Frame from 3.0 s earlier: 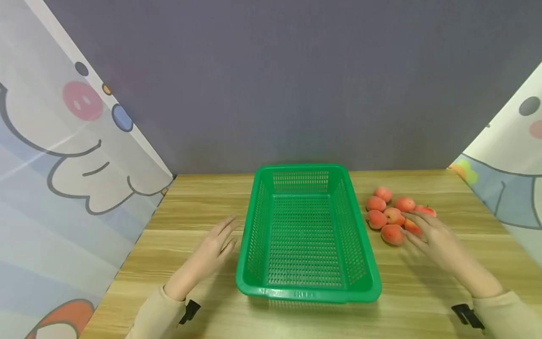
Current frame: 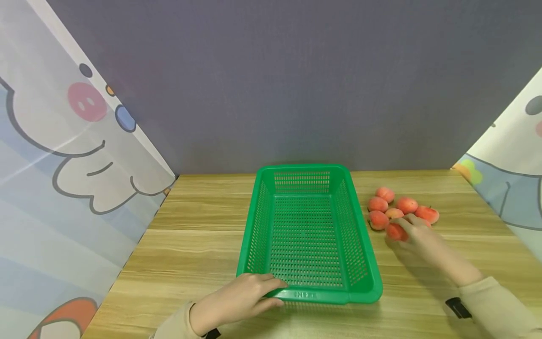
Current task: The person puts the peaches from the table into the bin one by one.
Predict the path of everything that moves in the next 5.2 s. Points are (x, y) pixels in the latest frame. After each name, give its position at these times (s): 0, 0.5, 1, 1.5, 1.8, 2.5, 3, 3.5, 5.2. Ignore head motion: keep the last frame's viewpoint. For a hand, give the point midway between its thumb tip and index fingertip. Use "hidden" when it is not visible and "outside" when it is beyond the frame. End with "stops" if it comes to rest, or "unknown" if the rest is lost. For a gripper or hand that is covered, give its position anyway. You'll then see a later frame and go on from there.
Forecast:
red-orange peach: hidden (396, 211) (381, 192) (357, 178) (340, 176) (301, 179) (283, 184) (278, 189) (278, 198)

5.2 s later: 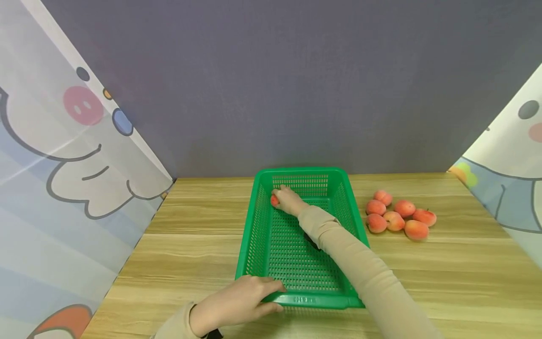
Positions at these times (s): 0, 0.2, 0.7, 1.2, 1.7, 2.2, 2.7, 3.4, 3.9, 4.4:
right hand: (271, 201) (271, 202) (270, 199) (271, 201) (274, 203) (285, 200) (306, 196) (336, 192) (361, 188) (389, 194)

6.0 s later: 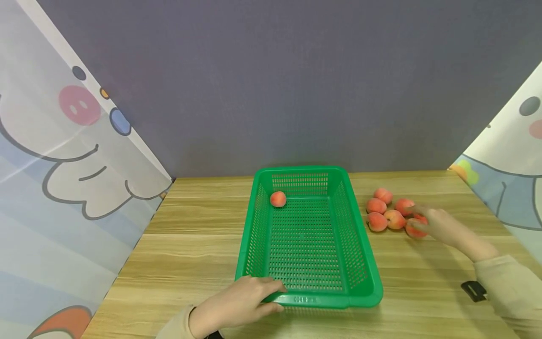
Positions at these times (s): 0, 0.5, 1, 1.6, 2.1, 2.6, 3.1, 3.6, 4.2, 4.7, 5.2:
red-orange peach: (417, 227) (417, 228) (415, 229) (415, 228) (415, 227) (415, 216) (412, 205) (403, 196) (381, 185) (363, 176) (340, 173)
right hand: (413, 218) (415, 224) (402, 223) unknown

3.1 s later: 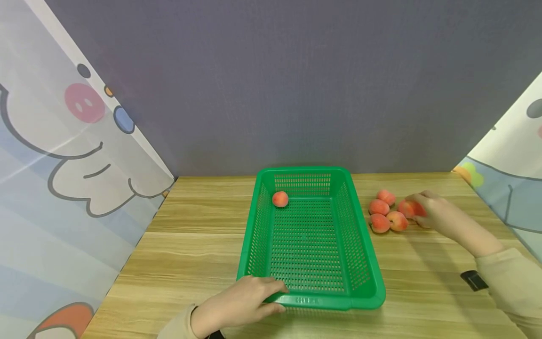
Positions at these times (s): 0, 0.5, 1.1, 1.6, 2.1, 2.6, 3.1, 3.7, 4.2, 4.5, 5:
red-orange peach: (416, 207) (407, 197) (384, 186) (367, 177) (343, 174) (321, 175) (307, 180) (307, 187) (307, 194) (308, 198) (310, 198)
right hand: (418, 213) (408, 202) (387, 188) (370, 180) (343, 176) (318, 180) (304, 183) (304, 188) (306, 195) (307, 196) (308, 200)

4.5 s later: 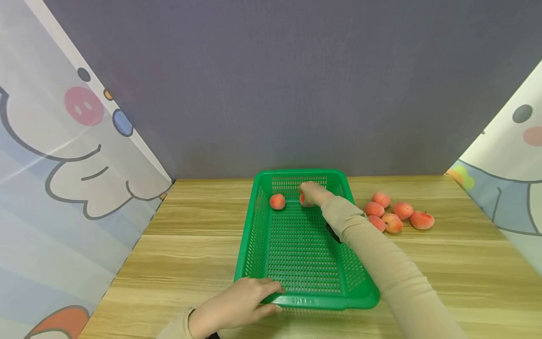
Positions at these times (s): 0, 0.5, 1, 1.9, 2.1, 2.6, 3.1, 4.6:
right hand: (304, 198) (305, 202) (304, 201) (304, 198) (302, 197) (300, 196) (299, 195) (347, 187)

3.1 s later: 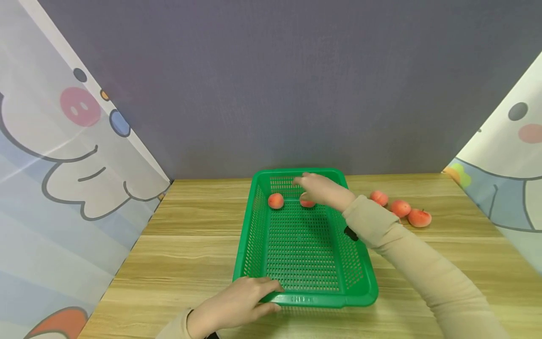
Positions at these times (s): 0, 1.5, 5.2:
right hand: (297, 195) (344, 186) unknown

